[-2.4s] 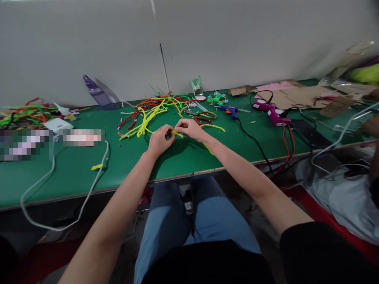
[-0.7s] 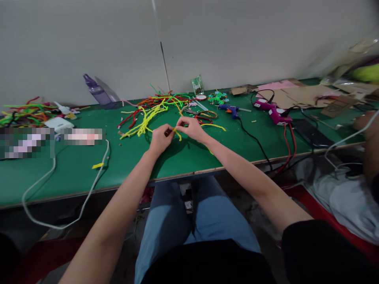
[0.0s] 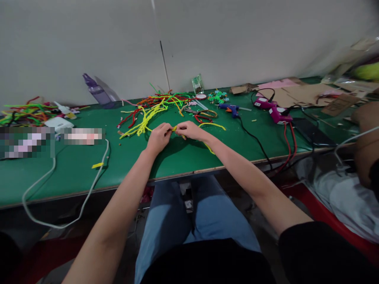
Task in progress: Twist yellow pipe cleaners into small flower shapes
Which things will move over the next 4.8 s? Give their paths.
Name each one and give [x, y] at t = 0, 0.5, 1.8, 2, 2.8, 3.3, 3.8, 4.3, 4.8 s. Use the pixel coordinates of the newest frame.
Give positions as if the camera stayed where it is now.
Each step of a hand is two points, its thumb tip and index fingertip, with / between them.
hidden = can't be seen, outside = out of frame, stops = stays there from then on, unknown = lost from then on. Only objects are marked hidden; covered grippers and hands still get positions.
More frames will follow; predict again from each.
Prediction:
left hand: [171, 131]/[173, 132] [172, 132]/[174, 132] [173, 131]/[175, 126] [175, 131]/[177, 124] [172, 129]/[172, 119] [171, 130]/[171, 119] [169, 130]/[171, 120] [169, 132]/[171, 120] [176, 129]/[175, 127]

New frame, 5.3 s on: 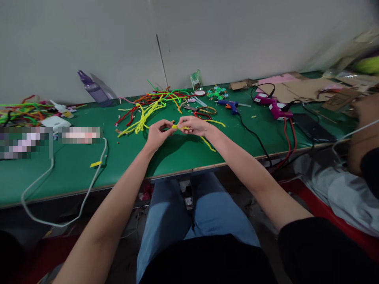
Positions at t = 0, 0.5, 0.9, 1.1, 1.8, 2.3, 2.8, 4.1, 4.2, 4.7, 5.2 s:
left hand: [178, 130]/[173, 127] [177, 128]/[173, 127] [176, 129]/[174, 127] [176, 128]/[173, 127] [170, 123]/[171, 120] [173, 129]/[170, 117] [167, 130]/[166, 114] [178, 131]/[176, 121] [177, 131]/[175, 120] [176, 132]/[175, 122] [174, 129]/[172, 120]
right hand: [177, 128]/[180, 126] [175, 129]/[178, 128] [178, 131]/[180, 127] [177, 130]/[180, 126] [175, 126]/[179, 128] [174, 130]/[173, 133] [172, 130]/[173, 134] [177, 132]/[178, 129] stops

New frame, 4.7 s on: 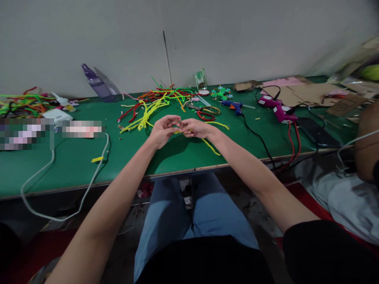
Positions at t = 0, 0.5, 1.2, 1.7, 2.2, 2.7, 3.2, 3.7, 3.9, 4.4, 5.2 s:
short twisted yellow pipe cleaner: [177, 132] [177, 129] [174, 132] [177, 127] [178, 127] [177, 126] stops
left hand: [179, 131]/[179, 120] [178, 127]/[175, 118] [178, 126]/[179, 119] [180, 129]/[180, 122] [181, 129]/[182, 126] [181, 129]/[180, 128] [179, 127]/[178, 127] [179, 127]/[175, 131] [180, 128]/[177, 127] [180, 127]/[178, 126] [179, 120]/[174, 128]
right hand: [180, 132]/[180, 127] [180, 130]/[183, 127] [176, 132]/[181, 129] [181, 128]/[184, 126] [180, 128]/[184, 126] [179, 126]/[183, 126] [178, 125]/[184, 125] [180, 126]/[181, 128] [179, 123]/[183, 125] [179, 125]/[183, 126] [177, 126]/[182, 127]

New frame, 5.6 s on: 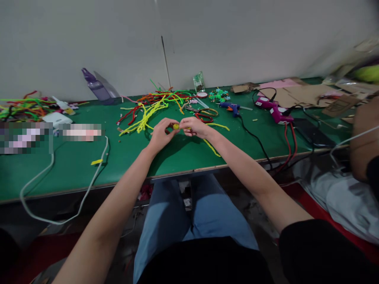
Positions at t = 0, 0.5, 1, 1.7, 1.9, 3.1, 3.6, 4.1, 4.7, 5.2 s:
short twisted yellow pipe cleaner: [176, 126] [177, 126] [177, 128] [176, 126] [177, 126] [168, 119] [162, 117] [165, 116] stops
red-handled scissors: [205, 114] [205, 114] [205, 114] [205, 114] [205, 114] [205, 114] [190, 120] [182, 121] stops
left hand: [179, 130]/[178, 124] [178, 128]/[174, 133] [179, 132]/[178, 127] [180, 129]/[177, 126] [178, 128]/[177, 130] [170, 121]/[168, 124] [164, 117]/[162, 120] [166, 120]/[165, 121] stops
right hand: [179, 127]/[182, 127] [178, 126]/[181, 128] [180, 127]/[182, 128] [178, 125]/[182, 127] [178, 126]/[181, 128] [203, 113]/[208, 105] [189, 128]/[191, 116] [179, 129]/[181, 119] [177, 128]/[183, 123] [176, 129]/[185, 125]

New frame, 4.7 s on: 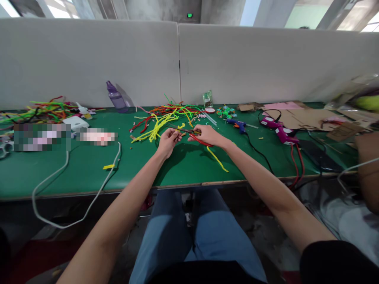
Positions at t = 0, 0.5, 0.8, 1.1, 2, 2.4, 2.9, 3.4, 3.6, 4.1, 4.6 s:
short twisted yellow pipe cleaner: [179, 129] [180, 129] [178, 131] [179, 130] [186, 135] stops
red-handled scissors: [193, 135] [194, 136] [196, 136] [197, 136] [213, 135] stops
left hand: [179, 131]/[178, 133] [180, 132]/[179, 134] [180, 132]/[180, 133] [181, 133]/[181, 130] [188, 136]/[186, 136] [187, 137]/[186, 135] [189, 138]/[188, 137] [188, 138]/[187, 137] [189, 139]/[187, 138] [188, 138]/[187, 136] [187, 136]/[186, 136]
right hand: [188, 140]/[194, 135] [188, 141]/[195, 138] [188, 138]/[197, 139] [196, 137]/[201, 133] [188, 136]/[186, 138] stops

